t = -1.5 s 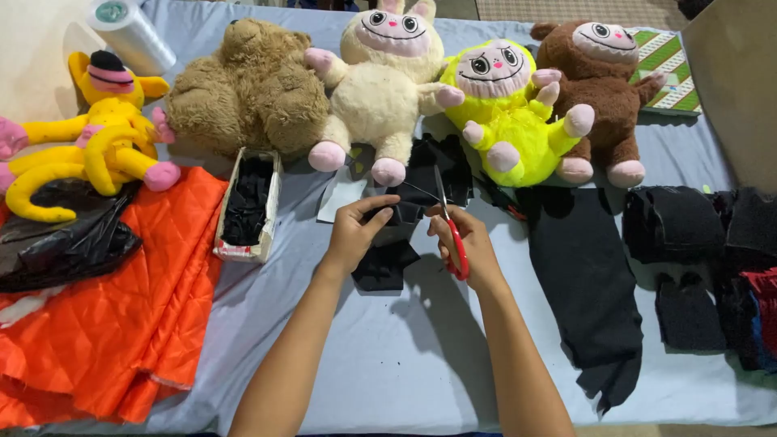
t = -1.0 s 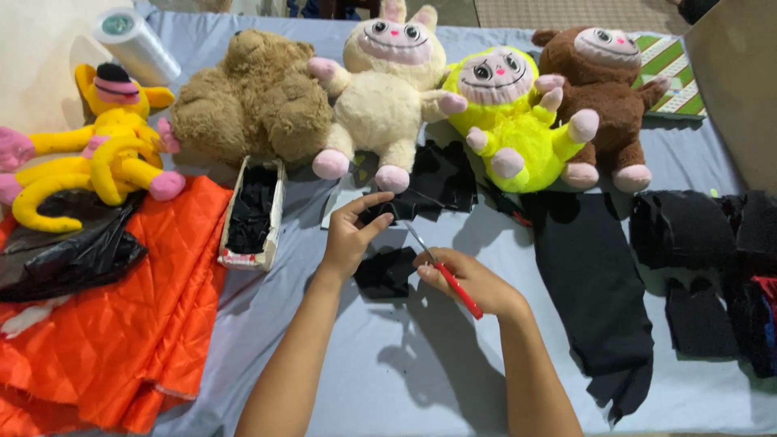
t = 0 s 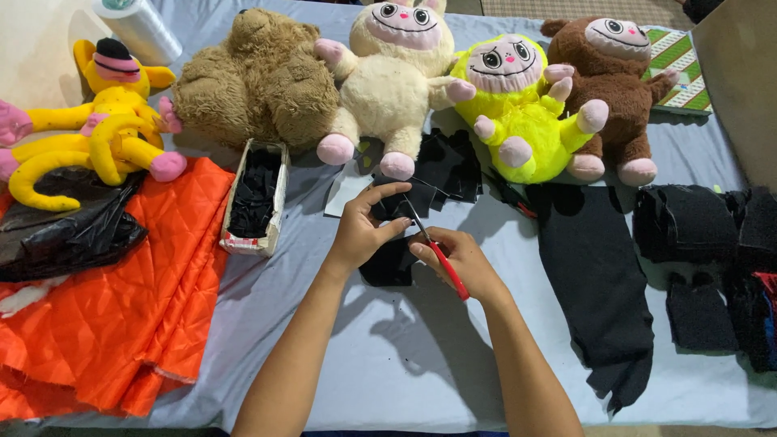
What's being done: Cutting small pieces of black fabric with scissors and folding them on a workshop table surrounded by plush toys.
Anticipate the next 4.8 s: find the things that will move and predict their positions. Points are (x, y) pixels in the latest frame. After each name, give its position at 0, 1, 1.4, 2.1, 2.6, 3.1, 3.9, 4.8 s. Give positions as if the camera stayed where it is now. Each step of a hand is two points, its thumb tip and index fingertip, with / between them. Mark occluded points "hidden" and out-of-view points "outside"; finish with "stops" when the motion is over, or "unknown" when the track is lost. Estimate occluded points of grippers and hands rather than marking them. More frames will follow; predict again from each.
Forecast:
red-handled scissors: (433, 248) (434, 249) (435, 247) (435, 250) (436, 257) (434, 267) (430, 258) (432, 282)
small notched black fabric piece: (403, 203) (402, 200) (402, 200) (404, 203) (403, 211) (397, 222) (405, 211) (397, 248)
left hand: (408, 222)/(408, 186) (406, 222)/(403, 182) (406, 224)/(404, 181) (411, 233)/(410, 184) (401, 241)/(406, 191) (387, 252)/(401, 206) (399, 242)/(405, 190) (377, 272)/(403, 234)
right hand: (411, 248)/(411, 253) (414, 248)/(413, 252) (413, 246)/(409, 256) (415, 249)/(416, 262) (413, 259)/(416, 269) (408, 272)/(418, 284) (404, 261)/(413, 273) (403, 293)/(413, 300)

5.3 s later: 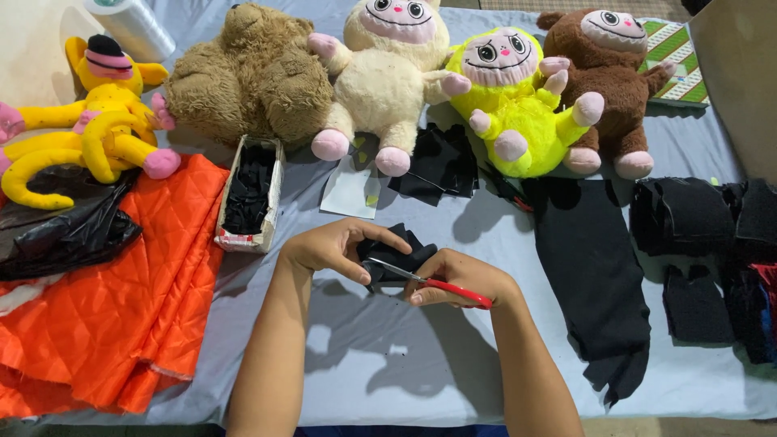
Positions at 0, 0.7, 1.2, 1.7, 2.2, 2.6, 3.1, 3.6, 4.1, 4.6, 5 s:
red-handled scissors: (432, 283) (437, 291) (445, 229) (447, 224) (461, 220) (446, 252) (419, 259) (420, 253) (423, 251) stops
small notched black fabric piece: (396, 252) (397, 258) (403, 189) (411, 209) (416, 201) (389, 183) (375, 176) (381, 178) (388, 179) (386, 178) (378, 173)
left hand: (371, 283)/(405, 249) (369, 292)/(409, 260) (403, 216)/(398, 173) (410, 207)/(413, 182) (409, 207)/(410, 180) (383, 196)/(362, 152) (383, 200)/(357, 150) (393, 204)/(361, 148) (399, 206)/(367, 152) (398, 204)/(362, 149) (393, 198)/(356, 145)
right hand: (407, 304)/(413, 308) (410, 315)/(424, 318) (422, 215)/(415, 219) (421, 221)/(427, 215) (436, 211)/(439, 208) (417, 241)/(411, 265) (393, 263)/(399, 273) (393, 257)/(399, 265) (394, 247)/(401, 264) (395, 242)/(400, 263) (404, 252)/(400, 251)

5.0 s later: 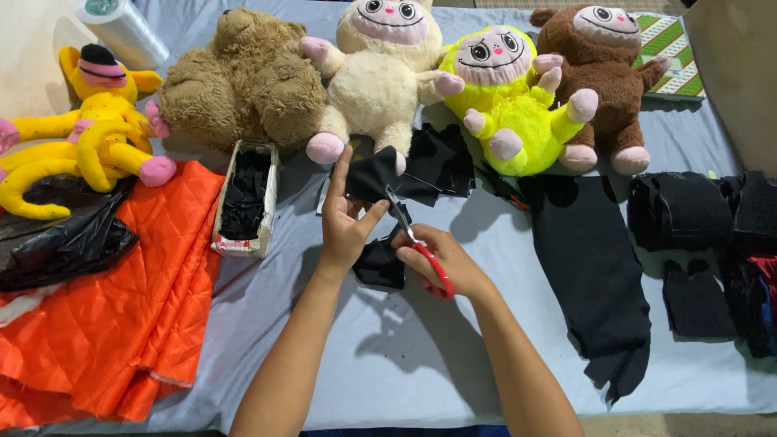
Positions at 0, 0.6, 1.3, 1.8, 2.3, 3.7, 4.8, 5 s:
red-handled scissors: (421, 249) (435, 261) (434, 266) (446, 230) (471, 215) (469, 212) (474, 215) (486, 211)
small notched black fabric piece: (373, 176) (364, 179) (387, 207) (362, 199) (435, 262) stops
left hand: (388, 201)/(349, 148) (375, 202)/(341, 150) (380, 200)/(387, 186) (350, 189)/(350, 181) (400, 229)/(410, 204) (291, 200)/(261, 185) (289, 193)/(257, 175) (262, 181)/(243, 169)
right hand: (400, 255)/(397, 253) (417, 256)/(404, 265) (428, 277)/(411, 281) (437, 244)/(448, 215) (466, 218)/(480, 196) (461, 216)/(477, 196) (466, 216)/(479, 195) (479, 211)/(490, 191)

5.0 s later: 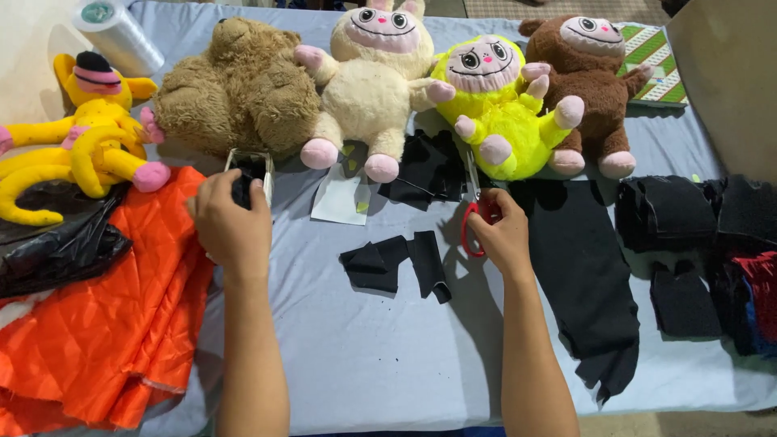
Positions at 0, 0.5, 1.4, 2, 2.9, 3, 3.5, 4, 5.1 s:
red-handled scissors: (476, 212) (468, 237) (479, 243) stops
small notched black fabric piece: (429, 265) (432, 264) (399, 236) (403, 234) hidden hidden hidden hidden hidden
curved black fabric piece: (373, 263) (373, 263) (373, 263) (373, 263) (375, 267) (383, 267) (417, 247) (405, 248) (388, 264)
left hand: (255, 184)/(237, 173) (435, 286)/(437, 274) (380, 201)/(385, 226) (389, 210)/(395, 202) (390, 237)/(387, 231) (387, 224)/(385, 226) (411, 242)/(407, 199) (396, 228)/(406, 204) (351, 193)/(348, 183)
right hand: (470, 214)/(481, 194) (465, 247)/(460, 226) (423, 215)/(405, 213) (421, 217)/(414, 209) (391, 231)/(389, 202) (392, 239)/(393, 217) (438, 215)/(446, 199) (425, 226)/(430, 202) (413, 240)/(415, 236)

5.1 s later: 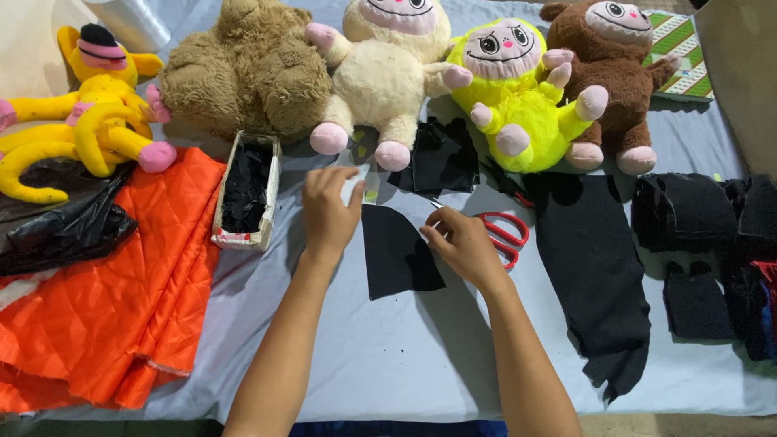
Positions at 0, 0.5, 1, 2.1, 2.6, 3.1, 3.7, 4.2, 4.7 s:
white paper template: (354, 182) (335, 184) (331, 187) (393, 252) (396, 258) (388, 258) (399, 262) stops
small yellow-green chalk: (370, 194) (370, 194) hidden (391, 209) (412, 226) (414, 239) (416, 254) stops
left hand: (361, 180)/(359, 170) (331, 186)/(305, 164) (321, 182)/(304, 164) (387, 211)/(390, 204) (399, 248)/(406, 227) (374, 255)/(383, 225) (379, 267)/(391, 241) (380, 267)/(391, 241) (379, 267)/(385, 240)
right hand: (423, 230)/(425, 227) (419, 222)/(421, 219) (421, 221)/(420, 216) (414, 221)/(414, 203) (417, 223)/(416, 217) (396, 248)/(390, 243) (424, 264)/(423, 250) (417, 262)/(420, 248) (416, 259)/(416, 252)

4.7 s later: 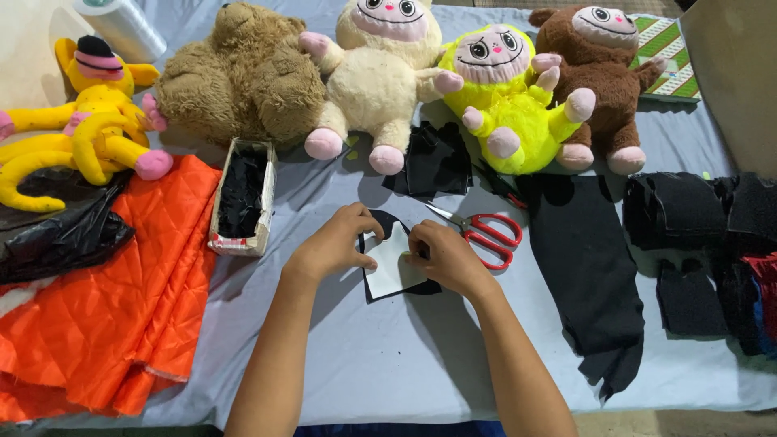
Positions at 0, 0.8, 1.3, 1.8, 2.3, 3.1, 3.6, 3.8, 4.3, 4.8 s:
small yellow-green chalk: (406, 254) (398, 250) (399, 248) (425, 232) (426, 230) (424, 236) (421, 227) (421, 227) (416, 224) (413, 243)
left hand: (375, 269)/(380, 242) (375, 268)/(380, 239) (369, 277)/(388, 269) (382, 276)/(403, 257) (391, 270)/(411, 250) (392, 255)/(397, 240) (415, 271)/(402, 251) stops
right hand: (411, 260)/(411, 253) (405, 256)/(402, 247) (408, 256)/(406, 248) (423, 236)/(423, 232) (424, 235)/(425, 232) (421, 240)/(420, 232) (422, 232)/(418, 221) (422, 230)/(419, 221) (419, 226)/(410, 217) (422, 244)/(414, 238)

